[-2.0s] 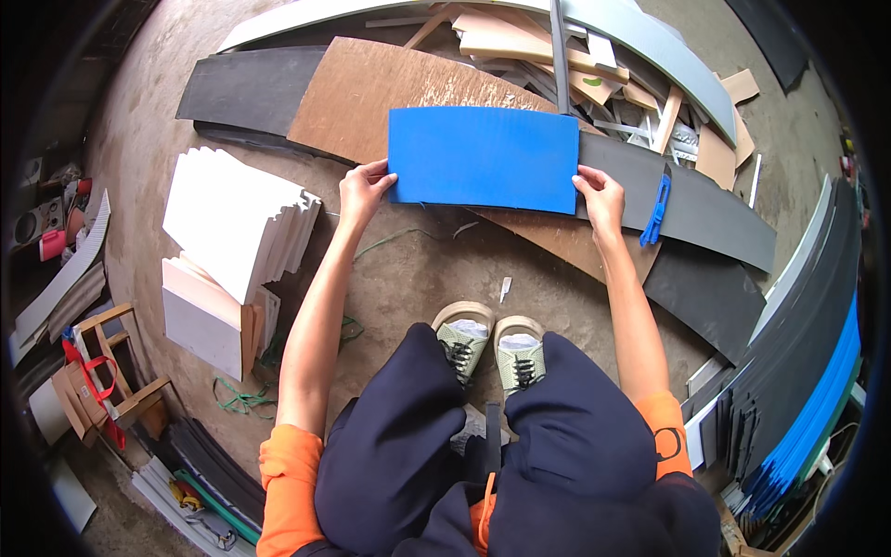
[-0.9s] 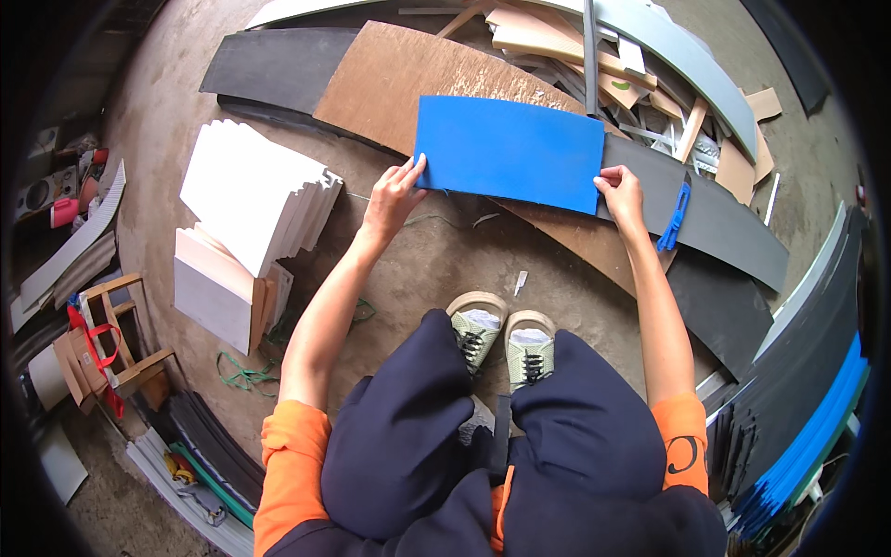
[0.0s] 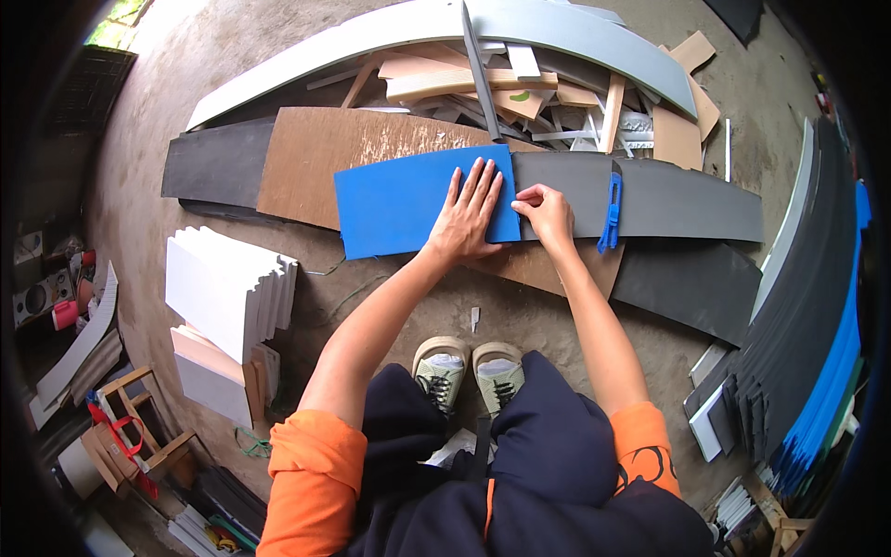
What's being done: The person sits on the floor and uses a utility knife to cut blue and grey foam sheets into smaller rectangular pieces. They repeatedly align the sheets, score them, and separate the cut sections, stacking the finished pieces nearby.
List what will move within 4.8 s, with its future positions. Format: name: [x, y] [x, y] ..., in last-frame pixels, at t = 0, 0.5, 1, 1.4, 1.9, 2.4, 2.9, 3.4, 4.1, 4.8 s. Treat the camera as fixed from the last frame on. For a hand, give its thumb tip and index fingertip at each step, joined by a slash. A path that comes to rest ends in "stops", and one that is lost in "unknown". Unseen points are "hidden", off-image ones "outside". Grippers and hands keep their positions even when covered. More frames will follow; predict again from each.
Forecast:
blue utility knife: [611, 212] [612, 199] [532, 186] [519, 177] [531, 262] [530, 269] [520, 212] [533, 267] [533, 227] [535, 250]
right hand: [514, 205]/[521, 200] [603, 210]/[626, 194] [527, 186]/[540, 181] [513, 175]/[525, 174] [523, 242]/[534, 236] [528, 274]/[538, 270] [510, 178]/[520, 175] [519, 226]/[526, 226] [522, 184]/[532, 186] [515, 203]/[522, 202]

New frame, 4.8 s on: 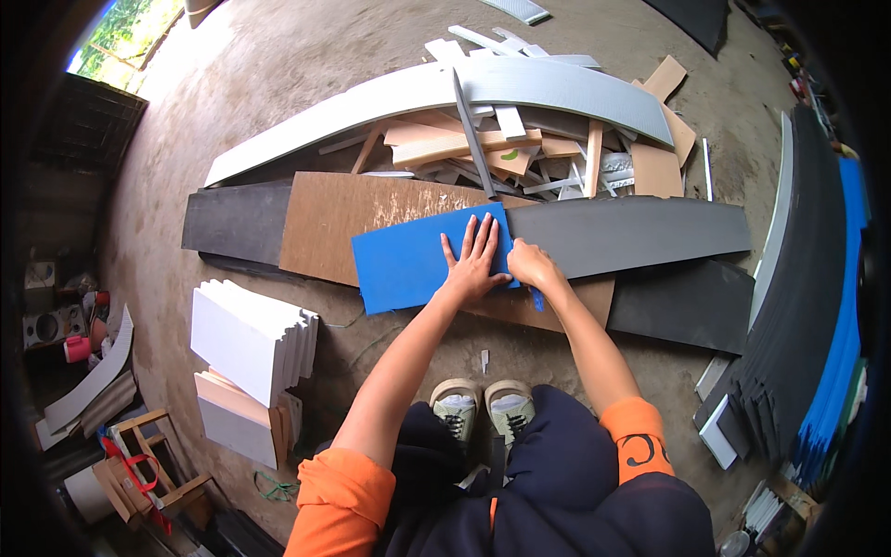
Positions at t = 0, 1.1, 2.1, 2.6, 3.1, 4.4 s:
blue rectangular foam sheet: [433, 258] [433, 258] [412, 237] [338, 196] [329, 198] [329, 198]
blue utility knife: [535, 292] [529, 255] [555, 272] [560, 276] [579, 272] [590, 277]
long grey foam strip: [633, 234] [633, 234] [633, 234] [633, 234] [631, 238] [623, 173]
grey rectangular foam piece: hidden hidden hidden [448, 258] [440, 264] [457, 219]
left hand: [508, 281]/[494, 223] [509, 282]/[492, 224] [487, 274]/[479, 217] [408, 231]/[403, 199] [496, 258]/[488, 214] [531, 244]/[541, 235]
right hand: [513, 252]/[520, 250] [506, 225]/[511, 240] [549, 245]/[555, 249] [557, 247]/[564, 247] [577, 256]/[586, 243] [587, 274]/[588, 273]

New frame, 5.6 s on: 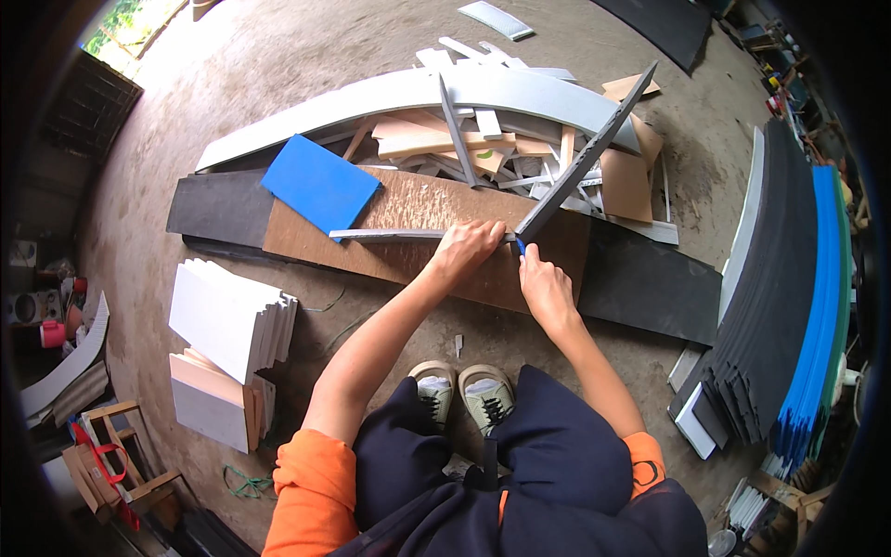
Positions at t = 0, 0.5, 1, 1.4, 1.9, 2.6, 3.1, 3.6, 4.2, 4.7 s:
blue rectangular foam sheet: [320, 185] [320, 185] [320, 185] [320, 185] [320, 185] [320, 185] [320, 185] [320, 185] [317, 185] [301, 208]
blue utility knife: [525, 255] [527, 255] [527, 255] [538, 263] [549, 271] [588, 240] [505, 302] [464, 251] [439, 229] [444, 222]
long grey foam strip: [588, 156] [585, 155] [579, 154] [576, 154] [551, 158] stops
grey rectangular foam piece: [422, 234] [422, 234] [420, 237] [416, 236] [417, 229] [461, 222] [426, 214] [435, 244] stops
left hand: [491, 241]/[493, 236] [487, 241]/[492, 231] [487, 237]/[490, 230] [487, 235]/[490, 228] [490, 227]/[485, 214] [393, 169]/[352, 137] [415, 236]/[370, 224] [384, 245]/[353, 233] [351, 212]/[317, 234] [297, 249]/[284, 241]
right hand: [523, 261]/[533, 262] [519, 261]/[528, 264] [517, 258]/[524, 257] [517, 260]/[521, 256] [535, 263]/[542, 269] [543, 190]/[565, 186] [497, 255]/[515, 252] [477, 252]/[482, 237] [474, 243]/[477, 212] [449, 314]/[441, 270]

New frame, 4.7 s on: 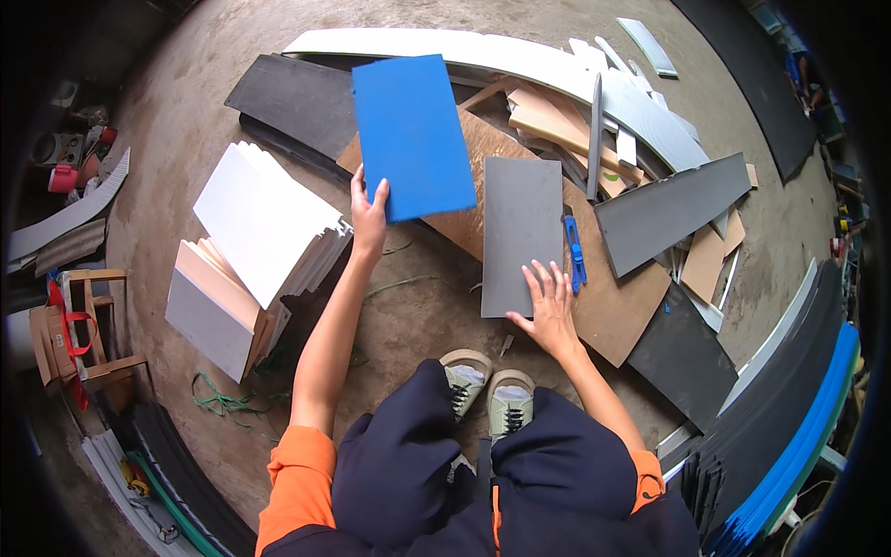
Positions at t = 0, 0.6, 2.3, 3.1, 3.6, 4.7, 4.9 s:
blue rectangular foam sheet: [414, 138] [487, 205] hidden [506, 211] stops
grey rectangular foam piece: [522, 237] [541, 216] [547, 224] stops
left hand: [386, 179]/[370, 164] [450, 245]/[435, 220] unknown
right hand: [515, 313]/[529, 267] [540, 279]/[547, 251] [549, 258]/[554, 234] stops

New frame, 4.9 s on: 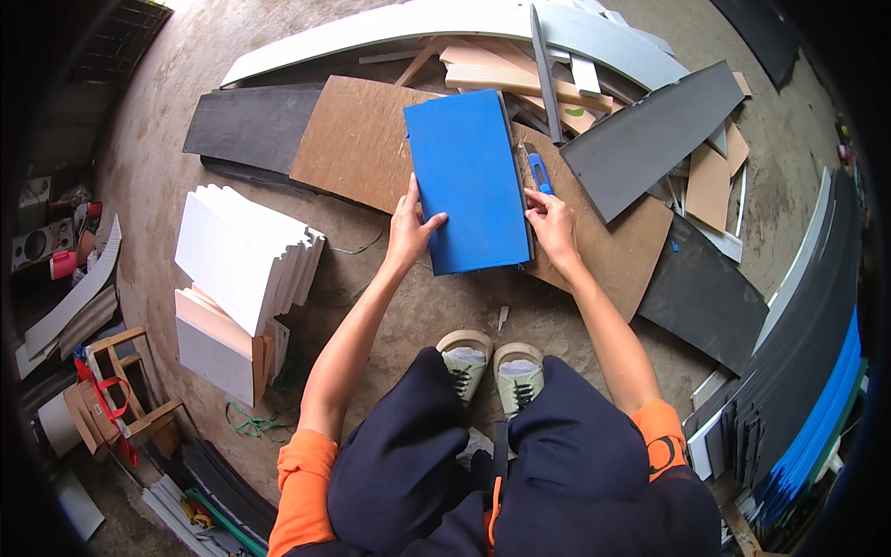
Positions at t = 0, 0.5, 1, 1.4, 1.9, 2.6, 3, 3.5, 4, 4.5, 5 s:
blue utility knife: [539, 175] [539, 173] [534, 155] [521, 153] [546, 292] [525, 153] [537, 158] [535, 278] [539, 285] [528, 154] [528, 142]
left hand: [446, 217]/[409, 173] [475, 211]/[459, 137] unknown
right hand: [529, 211]/[526, 188] [549, 188]/[549, 165] [527, 142]/[539, 140] [508, 118]/[516, 115] [538, 266]/[547, 264] [509, 117]/[520, 118] [516, 126]/[526, 126] [533, 281]/[540, 278] [537, 291]/[547, 284] [513, 123]/[527, 122] [514, 126]/[520, 139]

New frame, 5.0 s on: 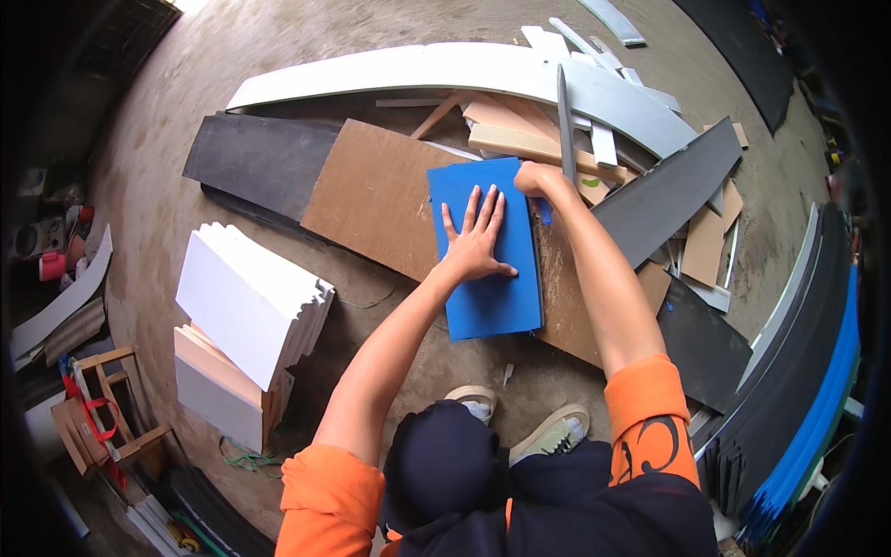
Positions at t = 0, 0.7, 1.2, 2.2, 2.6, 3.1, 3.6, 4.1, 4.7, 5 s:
blue rectangular foam sheet: [486, 248] [486, 248] [486, 248] [486, 248] [486, 248] [485, 245] [437, 248] [454, 353] stops
blue utility knife: [542, 206] [546, 364] [565, 312] [548, 365] [561, 319] [552, 292] [629, 273] [737, 357] [682, 363] [690, 363]
grey rectangular foam piece: hidden hidden hidden hidden hidden [525, 222] [576, 249] [677, 327] [607, 336] [605, 334]
right hand: [530, 189]/[534, 203] [539, 336]/[543, 330] [556, 282]/[558, 284] [538, 330]/[542, 332] [556, 294]/[559, 298] [537, 260]/[548, 264] [613, 256]/[631, 247] [742, 340]/[754, 332] [682, 372]/[705, 319] [688, 370]/[712, 324]

